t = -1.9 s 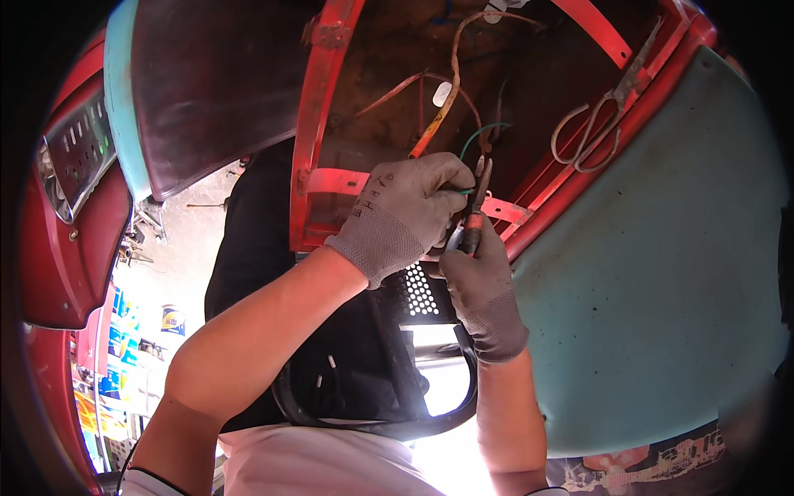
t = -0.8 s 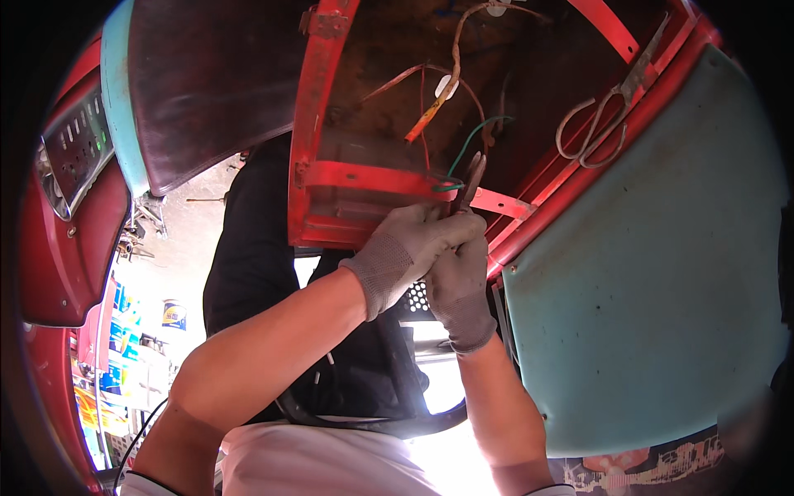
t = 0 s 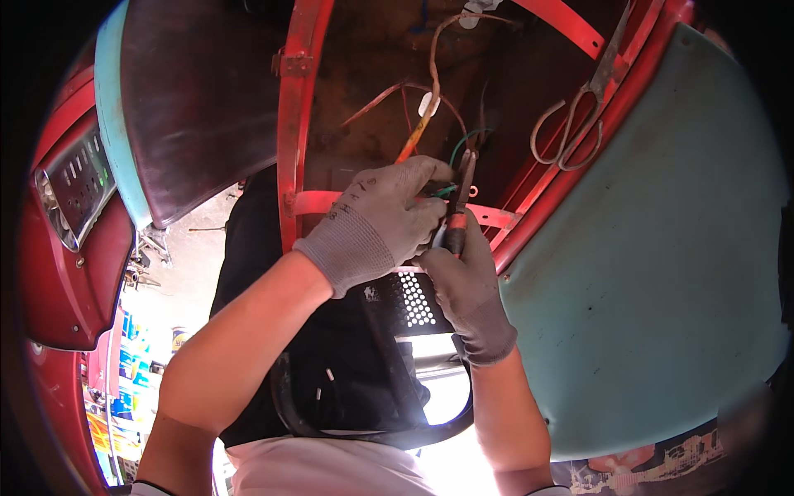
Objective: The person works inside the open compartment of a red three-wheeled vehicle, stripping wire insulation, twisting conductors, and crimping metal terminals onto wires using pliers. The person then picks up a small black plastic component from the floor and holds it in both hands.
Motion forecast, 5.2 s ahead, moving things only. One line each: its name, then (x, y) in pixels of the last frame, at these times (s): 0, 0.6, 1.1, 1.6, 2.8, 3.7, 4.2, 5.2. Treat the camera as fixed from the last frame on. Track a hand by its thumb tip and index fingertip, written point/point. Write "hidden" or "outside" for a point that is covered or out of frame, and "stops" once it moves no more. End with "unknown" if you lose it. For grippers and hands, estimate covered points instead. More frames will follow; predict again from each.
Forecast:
pliers with orange-banded handles: (459, 208) (469, 206) (464, 211) (466, 214) (471, 225) (475, 211) (476, 209) (453, 203)
green, red and yellow wires with copper ring terminal: (444, 191) (453, 190) (448, 193) (453, 196) (472, 183) (471, 182) (471, 174) (443, 170)
left hand: (435, 196)/(439, 168) (441, 204)/(453, 184) (443, 207)/(452, 197) (445, 201)/(449, 188) (459, 187)/(460, 176) (465, 189)/(467, 182) (466, 179)/(468, 171) (442, 179)/(442, 167)
right hand: (424, 247)/(425, 222) (439, 248)/(434, 246) (438, 251)/(434, 230) (429, 242)/(428, 234) (456, 269)/(451, 215) (462, 260)/(475, 193) (459, 252)/(472, 188) (443, 244)/(441, 218)

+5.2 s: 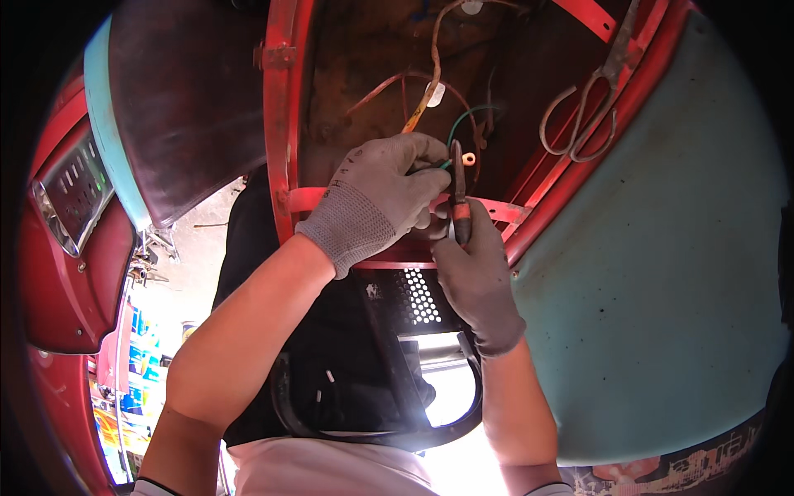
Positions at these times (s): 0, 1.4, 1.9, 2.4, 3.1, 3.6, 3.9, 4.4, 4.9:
pliers with orange-banded handles: (459, 198) (504, 266) (493, 284) (492, 285) (556, 285) (550, 296) (548, 302) (536, 319) (553, 305)
green, red and yellow wires with copper ring terminal: (448, 164) (492, 221) (501, 252) (500, 255) (489, 266) (492, 279) (495, 286) (482, 284) (493, 286)
left hand: (445, 174)/(447, 160) (462, 225)/(479, 210) (464, 251)/(487, 231) (471, 259)/(494, 240) (467, 269)/(481, 254) (480, 274)/(490, 258) (481, 279)/(500, 262) (456, 287)/(474, 267) (474, 274)/(480, 265)
right hand: (448, 241)/(446, 214) (488, 305)/(483, 257) (469, 318)/(464, 280) (467, 322)/(465, 277) (520, 283)/(505, 269) (508, 286)/(498, 277) (507, 293)/(500, 284) (492, 300)/(498, 297) (504, 306)/(505, 288)

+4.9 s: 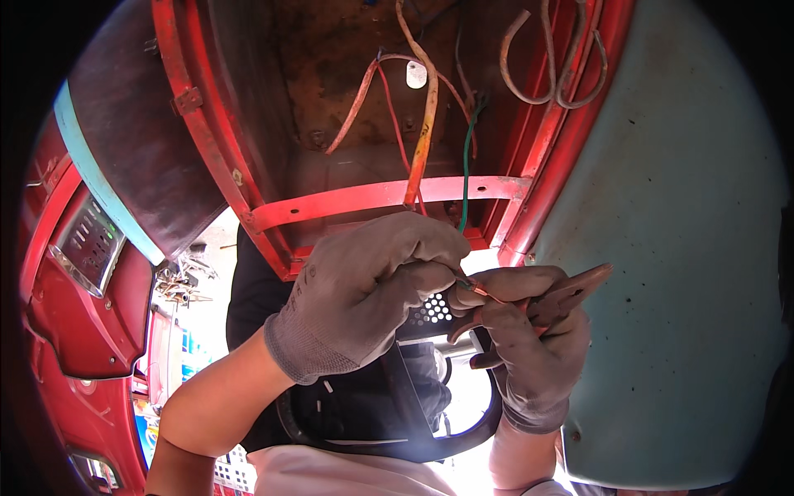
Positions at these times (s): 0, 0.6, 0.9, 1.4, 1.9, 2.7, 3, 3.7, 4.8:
pliers with orange-banded handles: (553, 301) (556, 288) (552, 281) (562, 302) (556, 299) (495, 222) (467, 192) (474, 188) (482, 235)
green, red and yellow wires with copper ring terminal: (469, 285) (476, 279) (473, 274) (478, 276) (486, 279) (369, 146) (397, 152) (418, 148) (459, 183)
left hand: (441, 273)/(450, 260) (452, 270)/(463, 256) (452, 266)/(472, 237) (456, 268)/(474, 248) (461, 288)/(480, 264) (353, 156)/(387, 141) (388, 172)/(421, 153) (413, 173)/(425, 147) (442, 197)/(446, 178)
right hand: (488, 308)/(488, 285) (507, 296)/(491, 277) (500, 282)/(495, 264) (502, 289)/(514, 269) (500, 289)/(507, 274) (448, 232)/(466, 156) (423, 216)/(415, 175) (427, 205)/(425, 195) (469, 276)/(469, 224)

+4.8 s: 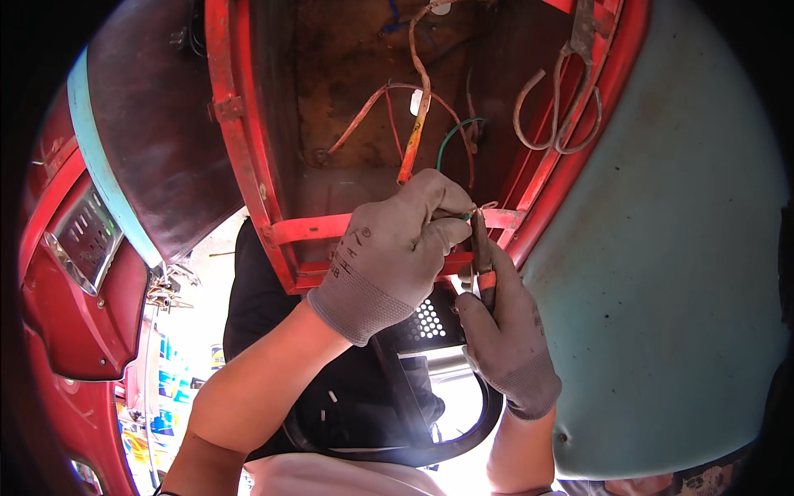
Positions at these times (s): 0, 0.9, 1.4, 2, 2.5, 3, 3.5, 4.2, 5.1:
pliers with orange-banded handles: (483, 260) (468, 277) (464, 265) (466, 253) (472, 257) (459, 217) (437, 207) (465, 224) (568, 262)
green, red and yellow wires with copper ring terminal: (468, 216) (455, 225) (448, 216) (449, 204) (465, 209) (455, 183) (426, 181) (450, 183) (488, 259)
left hand: (456, 228)/(460, 211) (446, 239)/(452, 234) (442, 232)/(444, 222) (447, 213)/(443, 211) (459, 215)/(453, 214) (443, 240)/(427, 197) (449, 227)/(454, 234) (435, 234)/(430, 188) (461, 269)/(475, 252)
right hand: (471, 296)/(471, 251) (450, 306)/(452, 288) (455, 319)/(445, 265) (454, 292)/(459, 230) (448, 278)/(456, 252) (424, 240)/(426, 244) (412, 249)/(415, 247) (438, 257)/(448, 247) (520, 261)/(522, 244)

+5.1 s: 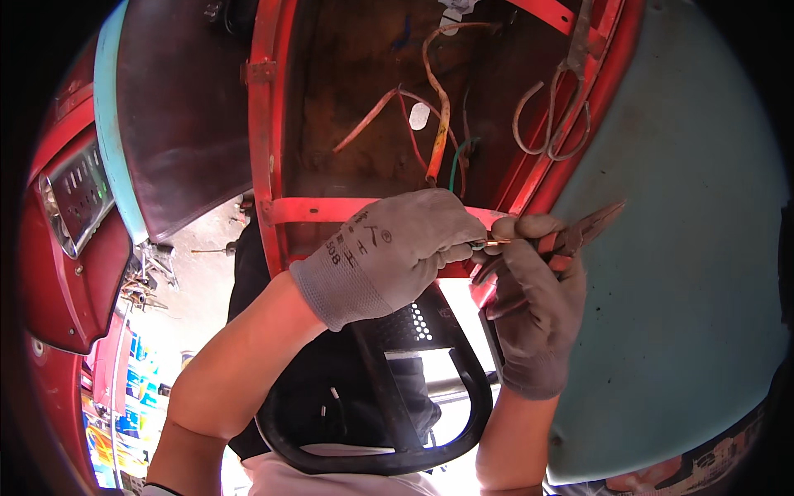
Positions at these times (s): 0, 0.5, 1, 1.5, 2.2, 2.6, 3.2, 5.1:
pliers with orange-banded handles: (564, 243) (569, 274) (568, 292) (566, 290) (556, 281) (509, 275) (516, 224) (520, 168)
green, red and yellow wires with copper ring terminal: (488, 243) (489, 265) (487, 276) (486, 274) (513, 201) (434, 183) (416, 161) (394, 49)
left hand: (460, 254)/(474, 237) (463, 262)/(484, 243) (455, 278)/(473, 259) (461, 278)/(477, 259) (514, 238)/(511, 217) (438, 197)/(447, 184) (417, 191)/(427, 177) (450, 98)/(469, 120)
right hand: (519, 242)/(521, 228) (512, 273)/(519, 255) (507, 290)/(525, 271) (506, 285)/(526, 265) (534, 269)/(530, 259) (492, 267)/(493, 257) (492, 225)/(518, 223) (494, 162)/(482, 152)

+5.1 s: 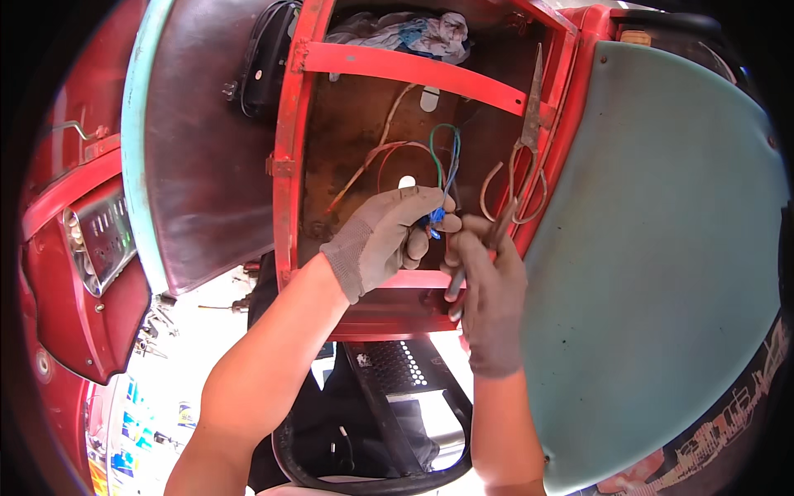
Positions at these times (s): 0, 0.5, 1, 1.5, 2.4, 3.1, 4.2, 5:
pliers with orange-banded handles: (491, 242) (484, 230) (494, 252) (485, 250) (487, 244) (465, 275) (517, 315) (465, 202)
blue and green wires with copper end: (449, 180) (472, 186) (476, 193) (466, 195) (457, 191) (467, 201) (457, 199) (445, 183)
blue electrical tape strip: (435, 219) (446, 238) (469, 239) (466, 228) (452, 228) (456, 257) (493, 275) (493, 275)
left hand: (436, 191)/(452, 207) (462, 189)/(463, 201) (484, 221)/(482, 217) (455, 231)/(462, 210) (455, 199)/(450, 217) (469, 233)/(458, 242) (454, 239)/(448, 214) (436, 229)/(423, 235)
right hand: (470, 240)/(463, 231) (472, 229)/(449, 221) (472, 252)/(463, 251) (481, 255)/(451, 254) (470, 233)/(460, 226) (446, 276)/(457, 286) (508, 308)/(523, 295) (442, 195)/(443, 175)

